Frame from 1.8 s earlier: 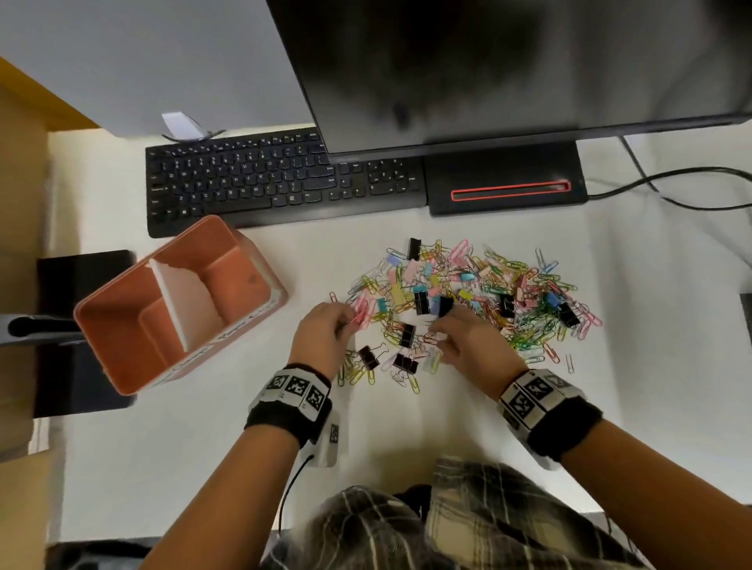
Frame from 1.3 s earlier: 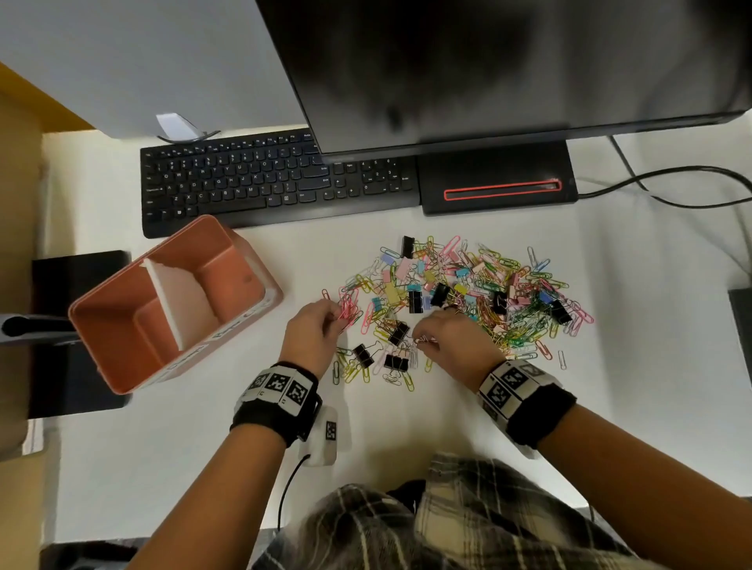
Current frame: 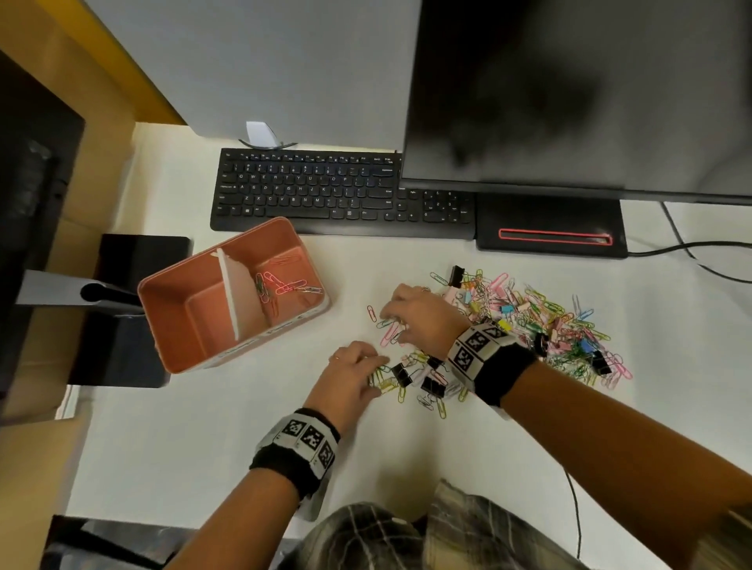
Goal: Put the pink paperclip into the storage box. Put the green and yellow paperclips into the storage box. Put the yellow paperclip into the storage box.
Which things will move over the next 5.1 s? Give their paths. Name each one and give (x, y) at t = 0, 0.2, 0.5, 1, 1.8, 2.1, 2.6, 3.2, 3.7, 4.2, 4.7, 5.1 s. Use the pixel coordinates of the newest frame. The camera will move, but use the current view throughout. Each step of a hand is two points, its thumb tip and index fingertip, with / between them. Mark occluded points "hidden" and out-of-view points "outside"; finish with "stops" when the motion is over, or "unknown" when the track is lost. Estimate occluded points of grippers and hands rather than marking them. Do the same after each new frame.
green and yellow paperclips: (378, 376) (378, 371) (380, 362) (264, 283) hidden hidden hidden hidden hidden hidden hidden hidden
green and white paperclips: (387, 322) (402, 326) (416, 329) (313, 259) hidden hidden hidden hidden hidden hidden hidden hidden
yellow paperclip: hidden hidden hidden hidden hidden hidden (415, 340) (417, 349) (419, 356) (355, 310) hidden hidden
left hand: (379, 391)/(387, 359) (378, 372)/(381, 370) (370, 369)/(374, 368) (254, 296)/(253, 289) (362, 368)/(365, 371) (385, 388)/(384, 386) (387, 382)/(393, 382) (416, 353)/(414, 352) (408, 354)/(410, 351) (354, 317)/(356, 313) (253, 302)/(259, 282) (404, 408)/(407, 367)
right hand: (401, 339)/(383, 317) (407, 331)/(395, 329) (408, 334)/(405, 327) (299, 274)/(289, 252) (391, 338)/(388, 342) (406, 326)/(404, 327) (453, 357)/(456, 358) (444, 358)/(438, 358) (447, 359)/(444, 359) (406, 312)/(417, 313) (287, 270)/(289, 252) (438, 410)/(438, 364)

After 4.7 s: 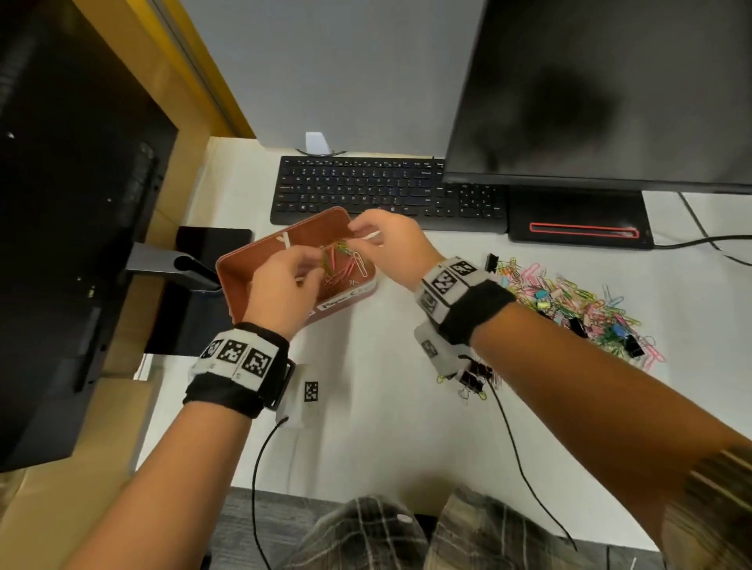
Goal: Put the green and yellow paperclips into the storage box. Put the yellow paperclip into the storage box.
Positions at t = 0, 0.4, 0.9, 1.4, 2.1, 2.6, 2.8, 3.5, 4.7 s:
black binder clip: (443, 359) (443, 359) (435, 334) (429, 318) stops
black binder clip: hidden (478, 367) (487, 341) (484, 298) stops
black binder clip: (471, 382) (471, 382) (471, 382) (471, 382) (471, 382) (471, 382) (471, 382) (471, 382) (468, 363)
left hand: (319, 271)/(323, 255) (446, 378)/(447, 342) (444, 345)/(442, 323) (447, 371)/(441, 361) (469, 363)/(468, 349) (442, 365)/(445, 363) (438, 361)/(440, 339) (434, 343)/(434, 343) (470, 396)/(473, 394)
right hand: (350, 242)/(350, 229) (478, 380)/(476, 340) (491, 349)/(485, 333) (478, 358)/(472, 336) (496, 344)/(484, 333) (491, 356)/(489, 357) (500, 351)/(493, 344) (505, 380)/(500, 375) (507, 389)/(502, 389)

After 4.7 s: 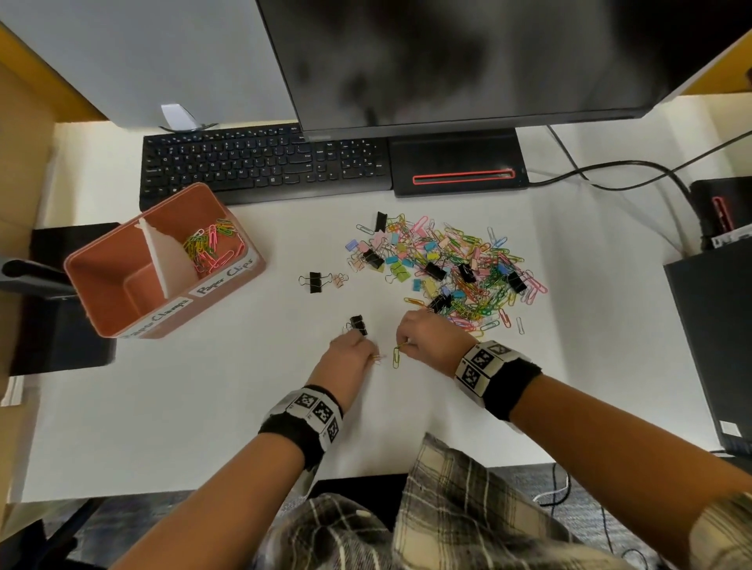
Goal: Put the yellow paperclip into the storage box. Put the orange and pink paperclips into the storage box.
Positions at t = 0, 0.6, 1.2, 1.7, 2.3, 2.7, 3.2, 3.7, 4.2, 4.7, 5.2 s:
orange and pink paperclips: hidden hidden hidden hidden hidden hidden (381, 248) (387, 253) (394, 258) (389, 262) (301, 200)
green paperclip: hidden hidden hidden hidden hidden hidden (409, 247) (440, 232) (416, 259) (416, 260) (356, 208)
left hand: (370, 357)/(375, 354) (355, 353)/(356, 350) (244, 274)/(242, 274) (242, 226)/(246, 205) (359, 291)/(371, 272) (341, 240)/(347, 216) (377, 251)/(382, 244) (386, 250)/(387, 240) (385, 255)/(388, 259) (384, 257)/(383, 261) (296, 200)/(298, 198)
right hand: (404, 343)/(401, 344) (407, 356)/(399, 361) (329, 300)/(330, 304) (304, 210)/(298, 203) (387, 292)/(380, 241) (392, 250)/(380, 216) (405, 252)/(403, 244) (433, 235)/(436, 235) (417, 257)/(415, 259) (415, 260)/(412, 263) (360, 208)/(357, 213)

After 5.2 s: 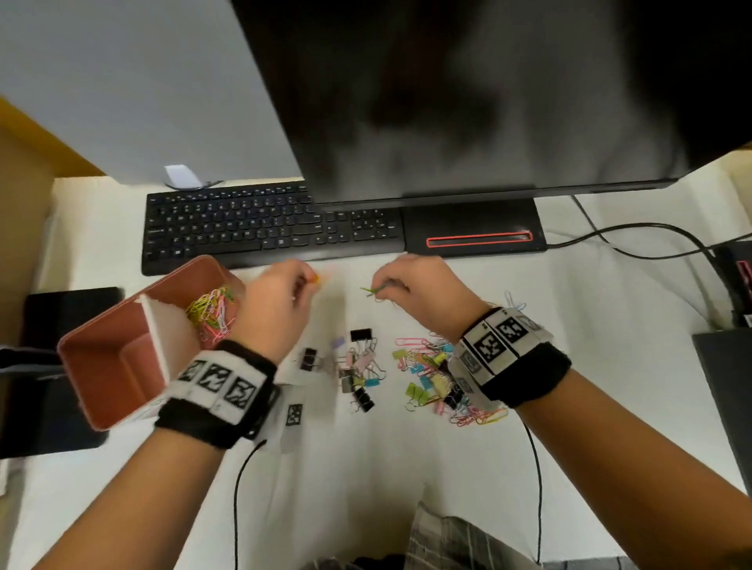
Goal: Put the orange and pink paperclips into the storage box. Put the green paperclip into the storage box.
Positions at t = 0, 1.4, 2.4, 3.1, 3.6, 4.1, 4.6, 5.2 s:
pink and yellow paperclips: hidden hidden hidden hidden hidden hidden (391, 334) (413, 340)
left hand: (310, 282)/(312, 278) (310, 358)/(324, 349) (344, 393)/(353, 389) (319, 388)/(327, 384) (366, 358)/(378, 344) (408, 346)/(413, 333) (387, 338)/(391, 327) (408, 336)/(412, 337)
right hand: (378, 290)/(374, 293) (400, 323)/(398, 309) (374, 347)/(376, 353) (391, 348)/(384, 349) (428, 313)/(421, 316) (450, 322)/(441, 326) (448, 322)/(443, 325) (445, 343)/(435, 338)

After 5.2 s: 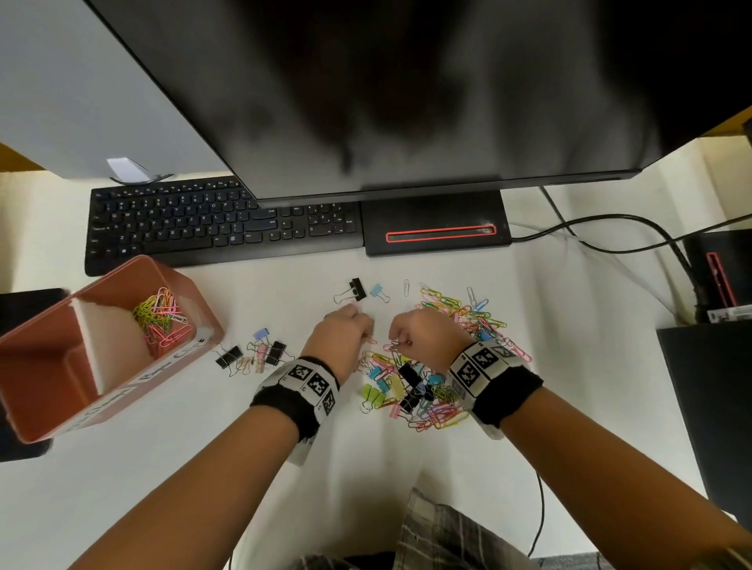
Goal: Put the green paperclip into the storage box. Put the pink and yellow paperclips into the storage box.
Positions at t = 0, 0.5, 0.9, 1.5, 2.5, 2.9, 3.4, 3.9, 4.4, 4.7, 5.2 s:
pink and yellow paperclips: (369, 340) (356, 338) (345, 336) (327, 334) hidden hidden hidden hidden hidden hidden hidden
left hand: (363, 336)/(368, 336) (386, 360)/(388, 355) (371, 354)/(376, 348) (317, 337)/(315, 335) (322, 343)/(328, 331) (347, 348)/(353, 343) (388, 363)/(398, 353) (372, 342)/(374, 345) (363, 349)/(363, 349) (366, 345)/(362, 349) (380, 346)/(379, 339)
right hand: (401, 343)/(392, 337) (412, 321)/(404, 318) (405, 342)/(395, 343) (374, 326)/(374, 329) (413, 301)/(406, 282) (411, 286)/(406, 274) (410, 302)/(404, 297) (390, 310)/(385, 315) (413, 305)/(410, 309) (423, 328)/(420, 340) (425, 313)/(421, 316)

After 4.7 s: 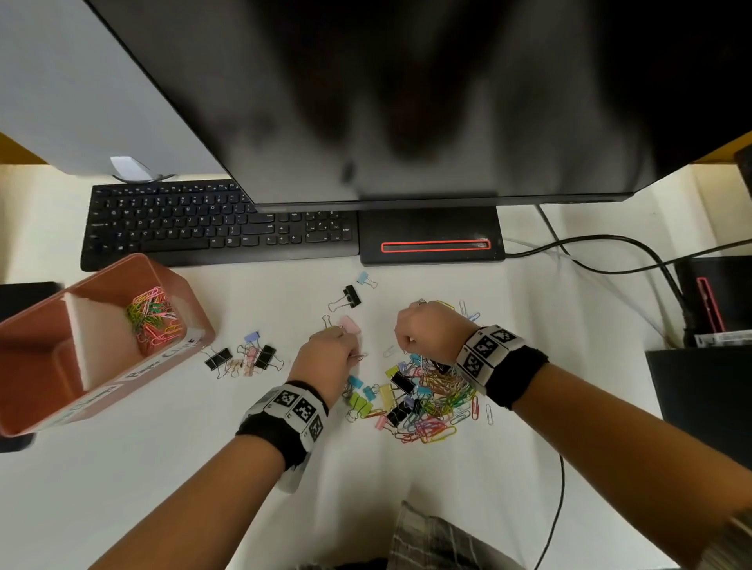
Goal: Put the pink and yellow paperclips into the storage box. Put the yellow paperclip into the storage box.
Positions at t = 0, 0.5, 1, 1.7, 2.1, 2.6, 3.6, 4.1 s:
left hand: (356, 353)/(352, 357) (369, 355)/(369, 348) (377, 346)/(377, 349) (378, 347)/(377, 349) (404, 341)/(404, 336) (363, 359)/(388, 335) (176, 336)/(184, 313) (400, 336)/(425, 323)
right hand: (413, 339)/(410, 350) (416, 324)/(411, 326) (432, 318)/(429, 320) (424, 316)/(413, 301) (424, 320)/(418, 317) (419, 323)/(418, 322) (234, 313)/(234, 305) (437, 287)/(441, 271)

